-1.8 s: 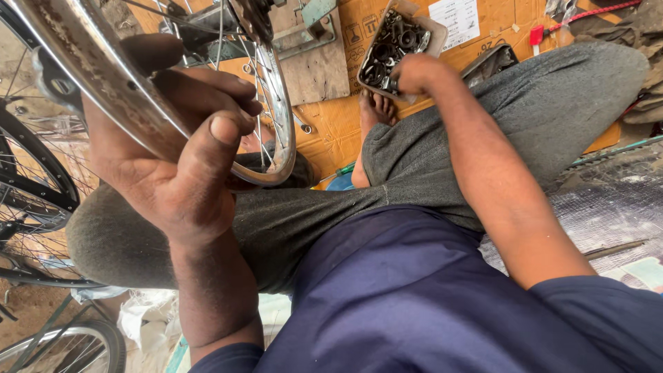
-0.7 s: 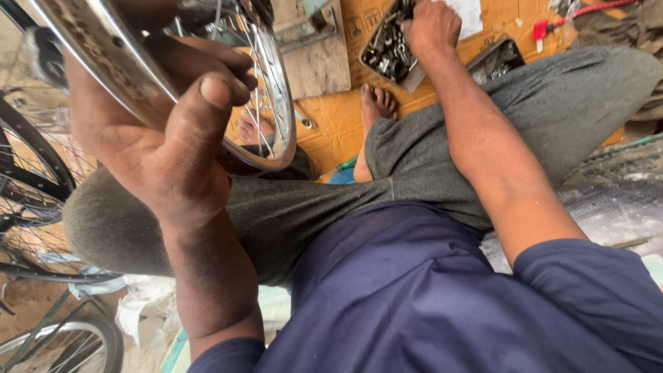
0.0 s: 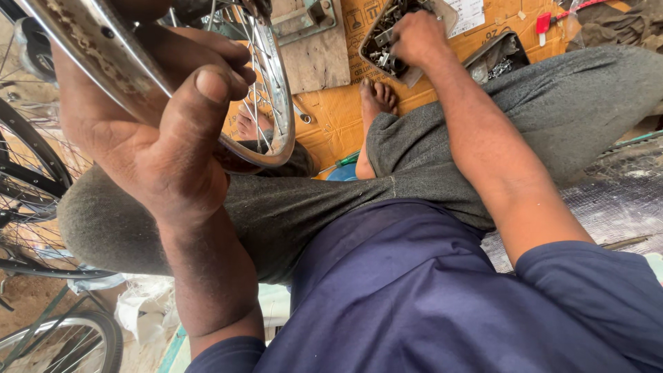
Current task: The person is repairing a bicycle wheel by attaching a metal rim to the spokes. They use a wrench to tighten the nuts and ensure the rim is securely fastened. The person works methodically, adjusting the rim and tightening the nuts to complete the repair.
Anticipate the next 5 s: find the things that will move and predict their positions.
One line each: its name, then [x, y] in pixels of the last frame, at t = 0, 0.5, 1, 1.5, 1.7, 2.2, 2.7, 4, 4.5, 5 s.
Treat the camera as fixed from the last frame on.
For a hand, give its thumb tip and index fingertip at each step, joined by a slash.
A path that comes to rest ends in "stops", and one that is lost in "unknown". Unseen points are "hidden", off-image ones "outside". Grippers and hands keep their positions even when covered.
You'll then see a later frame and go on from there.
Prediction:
silver spoked bicycle wheel: [176, 39] [173, 34] [188, 39] [187, 68] stops
left hand: [210, 76]/[149, 14] [202, 73]/[123, 12] [179, 102]/[31, 59] [383, 121]/[384, 104] [390, 126]/[391, 103] [391, 120]/[387, 103] [388, 121]/[388, 110] [389, 121]/[389, 104] [388, 123]/[390, 100] [393, 116]/[388, 105]
right hand: [394, 54]/[397, 44] [399, 51]/[419, 37] [412, 52]/[419, 38] [424, 41]/[425, 46] [402, 60]/[388, 52] [423, 52]/[408, 47] [429, 46]/[417, 42] [398, 75]/[382, 68] [411, 62]/[405, 54] [401, 61]/[397, 60]

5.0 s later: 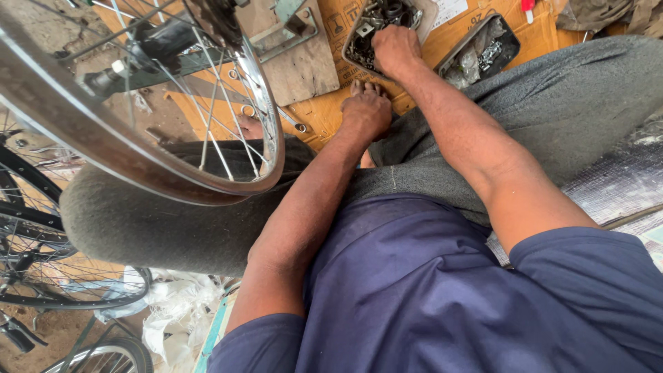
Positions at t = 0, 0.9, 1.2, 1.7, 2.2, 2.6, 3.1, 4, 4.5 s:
silver spoked bicycle wheel: [155, 60] [155, 60] [155, 60] [155, 9] [185, 21] [196, 16] outside outside outside
ring-shaped metal spoke wrench: hidden [424, 60] [397, 67] [328, 94] [310, 77] [303, 88] [309, 87] [290, 122] [300, 116]
small metal spoke nipple: hidden [402, 48] [372, 47] [323, 44] [273, 42] [265, 58] [270, 60] hidden hidden
left hand: [383, 103]/[378, 94] [387, 101]/[388, 87] [388, 151]/[386, 120] [130, 71]/[146, 34] [192, 81]/[193, 67] [228, 81]/[214, 67] [156, 49]/[158, 32] [174, 36]/[175, 18] [199, 1]/outside
right hand: [386, 50]/[383, 50] [403, 60]/[415, 38] [377, 47]/[373, 39] [294, 82]/[292, 68] [284, 52]/[273, 40] [276, 61]/[267, 50] [278, 63]/[271, 52] [260, 98]/[256, 87] [254, 85]/[251, 73]

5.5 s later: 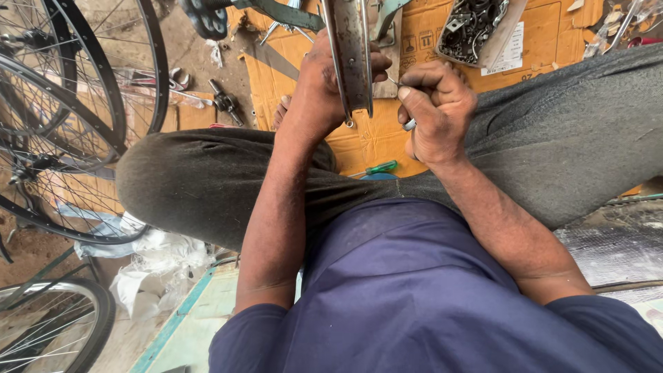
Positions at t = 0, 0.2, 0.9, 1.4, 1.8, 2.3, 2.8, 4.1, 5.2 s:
silver spoked bicycle wheel: [350, 36] [352, 35] [359, 38] [361, 36] [362, 36] [360, 35] [358, 37] [359, 29] [343, 16]
ring-shaped metal spoke wrench: [410, 124] [411, 125] [409, 127] [405, 128] [403, 127] [400, 125] [395, 129] hidden [389, 162]
left hand: [384, 78]/[385, 60] [383, 80]/[382, 60] [382, 80]/[380, 59] [383, 81]/[376, 58] [383, 78]/[378, 61] [384, 83]/[378, 59] [377, 79]/[378, 60] [380, 81]/[382, 59] [344, 50]/[362, 33]
right hand: [408, 92]/[407, 89] [405, 93]/[407, 90] [403, 94]/[404, 93] [403, 85]/[404, 63] [401, 85]/[407, 66] [408, 70]/[396, 62] [403, 72]/[390, 63] [384, 89]/[402, 93] [380, 132]/[386, 124]

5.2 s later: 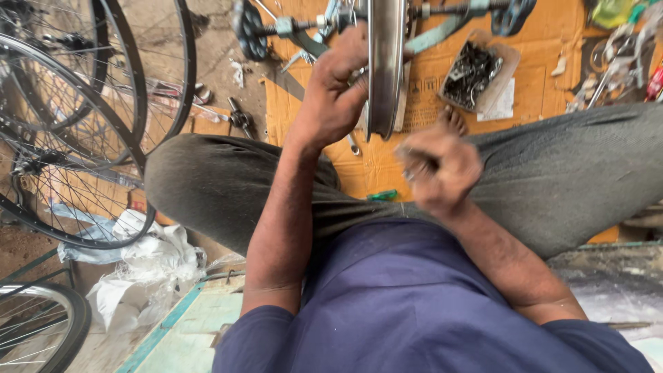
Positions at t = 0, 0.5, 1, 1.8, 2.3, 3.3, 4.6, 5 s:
silver spoked bicycle wheel: [385, 44] [378, 30] [374, 28] [375, 30] [355, 21] [365, 18] [359, 33] [364, 31]
ring-shaped metal spoke wrench: [408, 174] [403, 182] [398, 190] [463, 94] [437, 64] hidden hidden hidden
small metal spoke nipple: hidden hidden hidden [443, 33] [389, 13] hidden hidden hidden
left hand: [381, 72]/[401, 59] [377, 56]/[398, 47] [368, 38]/[377, 20] [374, 48]/[387, 36] [378, 85]/[343, 28] [414, 87]/[392, 21] [333, 50]/[375, 34] [358, 50]/[391, 32]
right hand: [403, 147]/[410, 140] [360, 169]/[370, 157] [375, 170]/[377, 161] [466, 21]/[453, 39] [403, 13]/outside [385, 25]/[383, 14] [378, 60]/[391, 42] [377, 76]/[398, 52]

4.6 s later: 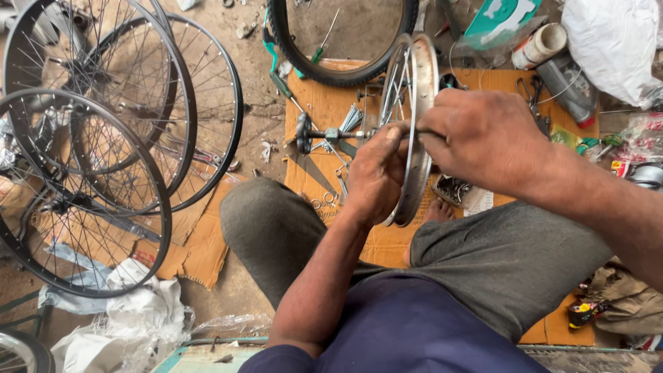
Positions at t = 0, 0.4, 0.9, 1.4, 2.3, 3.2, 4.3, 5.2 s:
silver spoked bicycle wheel: [409, 126] [409, 126] [411, 126] [418, 126] [418, 129] [419, 127] [426, 120] [421, 122]
ring-shaped metal spoke wrench: hidden hidden hidden hidden hidden hidden [461, 164] [457, 147]
left hand: [391, 133]/[419, 128] [404, 137]/[425, 130] [405, 133]/[426, 130] [415, 135]/[430, 130] [416, 139]/[433, 139] [422, 142]/[434, 146] [410, 145]/[436, 137] [421, 138]/[433, 149]
right hand: [425, 143]/[434, 134] [421, 153]/[436, 140] [429, 146]/[437, 140] [438, 147]/[443, 137] [430, 158]/[443, 143] [431, 160]/[441, 150] [467, 157]/[459, 145] [465, 141]/[459, 131]

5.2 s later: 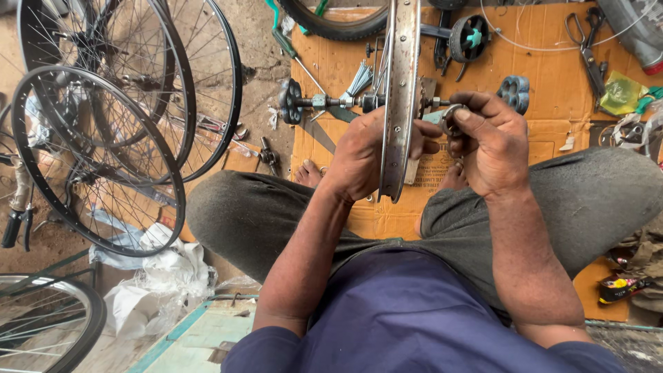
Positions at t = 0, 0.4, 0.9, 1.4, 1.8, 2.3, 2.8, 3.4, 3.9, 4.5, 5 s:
silver spoked bicycle wheel: [400, 95] [398, 95] [397, 93] [394, 92] [393, 96] [391, 101] [390, 99] [393, 99] [396, 96] [388, 93] [367, 94]
ring-shaped metal spoke wrench: [454, 119] [453, 122] [450, 121] [453, 121] [450, 122] [454, 125] [444, 127] [442, 129] [438, 118] [447, 120] [419, 134]
left hand: [397, 116]/[418, 125] [388, 120]/[413, 125] [402, 112]/[417, 134] [394, 120]/[426, 131] [396, 113]/[425, 132] [396, 112]/[411, 141] [374, 130]/[403, 120] [382, 128]/[410, 115] [400, 117]/[413, 133] [383, 155]/[399, 149] [372, 158]/[365, 147]
right hand: [463, 112]/[457, 100] [462, 113]/[458, 101] [459, 115]/[455, 104] [461, 116]/[456, 104] [458, 117]/[452, 106] [463, 118]/[457, 105] [454, 122]/[449, 110] [450, 125]/[445, 113] [455, 115]/[444, 101] [462, 121]/[456, 103] [425, 133]/[424, 119]

